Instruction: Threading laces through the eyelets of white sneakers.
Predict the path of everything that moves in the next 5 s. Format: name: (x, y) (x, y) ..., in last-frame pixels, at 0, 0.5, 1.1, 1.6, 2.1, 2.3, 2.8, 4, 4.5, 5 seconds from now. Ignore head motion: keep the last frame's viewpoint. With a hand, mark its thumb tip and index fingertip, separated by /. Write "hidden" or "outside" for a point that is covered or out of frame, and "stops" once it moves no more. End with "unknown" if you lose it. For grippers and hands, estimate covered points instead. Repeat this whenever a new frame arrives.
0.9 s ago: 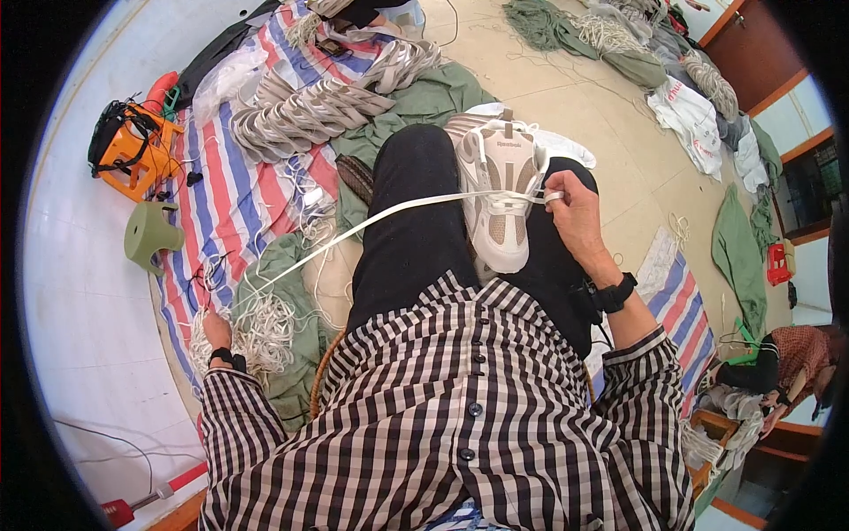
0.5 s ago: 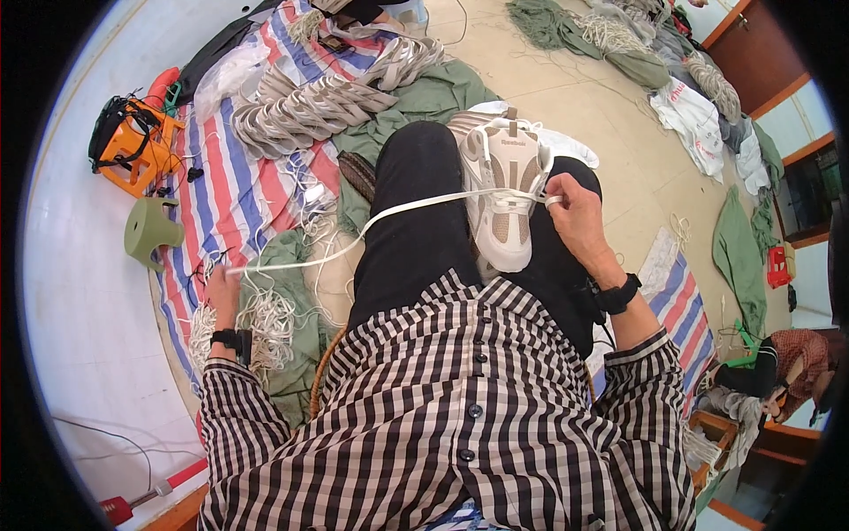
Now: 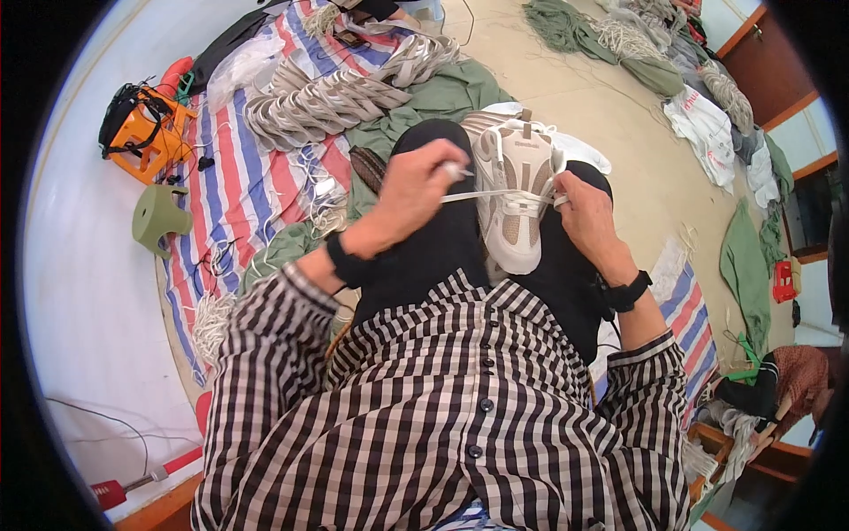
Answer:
left hand: (450, 168)/(456, 163) (483, 181)/(490, 175) (483, 180)/(494, 173) (481, 183)/(491, 175) (486, 178)/(497, 169) (495, 180)/(507, 171) (473, 167)/(506, 159) (486, 184)/(486, 180) (501, 185)/(491, 179) (498, 184)/(493, 177)
right hand: (568, 197)/(562, 185) (566, 196)/(562, 186) (564, 197)/(561, 186) (565, 197)/(561, 186) (565, 195)/(561, 186) (565, 196)/(562, 186) (590, 193)/(576, 174) (562, 210)/(568, 203) (551, 191)/(552, 191) (549, 157)/(549, 168)

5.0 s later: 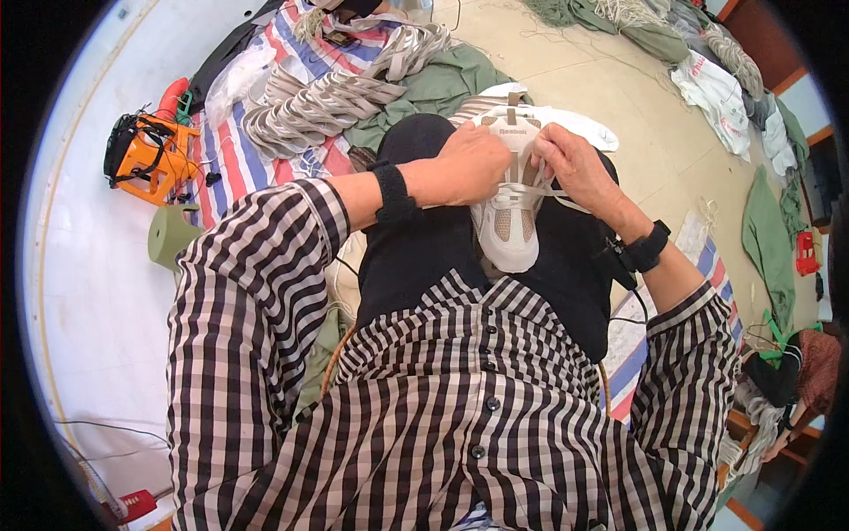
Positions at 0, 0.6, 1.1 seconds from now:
white flat shoelace: (513, 190) (536, 354) hidden
left hand: (487, 177)/(482, 169) (535, 479)/(546, 470) unknown
right hand: (537, 142)/(539, 154) (125, 248)/(150, 256) (568, 213)/(558, 182)

